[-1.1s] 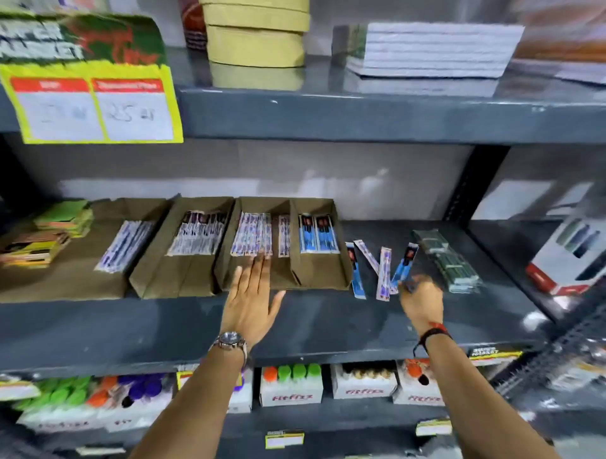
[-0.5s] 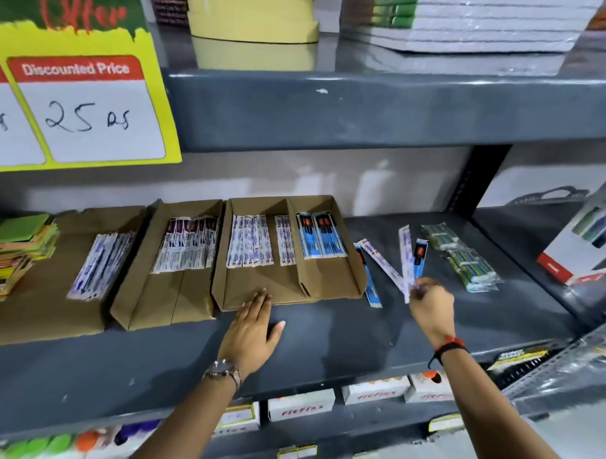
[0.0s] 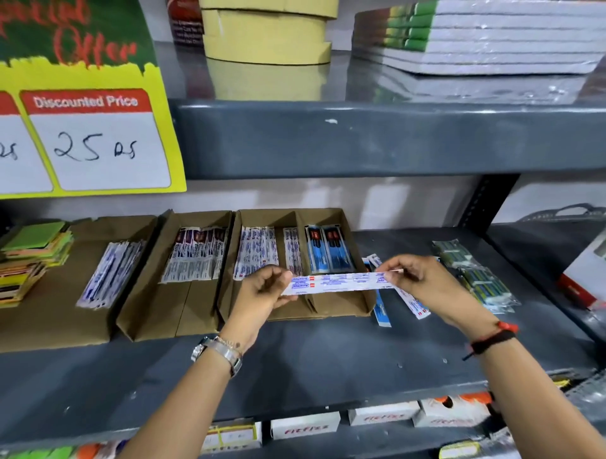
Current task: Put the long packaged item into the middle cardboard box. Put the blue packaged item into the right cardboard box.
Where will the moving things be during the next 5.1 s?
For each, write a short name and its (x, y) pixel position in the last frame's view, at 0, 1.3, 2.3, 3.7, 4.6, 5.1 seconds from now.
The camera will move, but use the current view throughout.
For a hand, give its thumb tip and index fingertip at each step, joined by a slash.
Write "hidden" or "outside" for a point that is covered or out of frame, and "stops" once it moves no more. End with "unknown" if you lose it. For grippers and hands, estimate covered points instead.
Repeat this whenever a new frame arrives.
long white and purple packet: (337, 282) (284, 252) (291, 251) hidden hidden hidden
blue pen packet: (429, 282) (429, 282) (404, 243) (334, 242) hidden hidden
long white and purple packet: (401, 292) (401, 292) (401, 292) (401, 292) (355, 247) (323, 251)
left hand: (289, 275)/(295, 280) (280, 319)/(262, 320) (300, 280)/(289, 262) (299, 318)/(279, 318) (293, 276)/(279, 266) (270, 240)/(278, 246)
right hand: (382, 275)/(377, 275) (298, 251)/(291, 258) (428, 254)/(419, 247) (337, 256)/(332, 256) (397, 256)/(387, 253) (374, 253)/(365, 247)

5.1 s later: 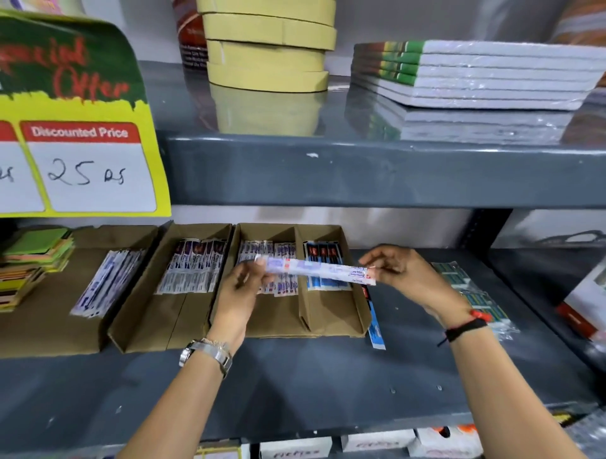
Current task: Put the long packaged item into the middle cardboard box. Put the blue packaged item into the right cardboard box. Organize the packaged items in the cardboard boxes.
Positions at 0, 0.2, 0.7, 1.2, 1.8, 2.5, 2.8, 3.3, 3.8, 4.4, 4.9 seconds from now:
long white and purple packet: (316, 270) (319, 238) (272, 265) (268, 268) hidden hidden hidden hidden hidden hidden hidden
blue pen packet: (373, 318) (373, 318) (373, 318) (380, 308) (388, 296) (362, 282) (364, 258) (333, 260) (333, 262) stops
left hand: (264, 256)/(273, 263) (274, 310)/(259, 287) (277, 347)/(261, 333) (277, 348)/(261, 336) (309, 346)/(289, 314) (307, 270)/(312, 274) (300, 317)/(278, 297) (297, 341)/(278, 338) (326, 280)/(315, 243) (327, 283)/(318, 269) (261, 288)/(263, 267)
right hand: (368, 273)/(359, 267) (340, 266)/(331, 257) (283, 274)/(272, 272) (336, 268)/(319, 264) (395, 319)/(392, 314) (404, 282)/(398, 276) (390, 283)/(381, 268) (337, 270)/(332, 273) (328, 286)/(331, 268) (340, 278)/(332, 273) (278, 289)/(278, 274)

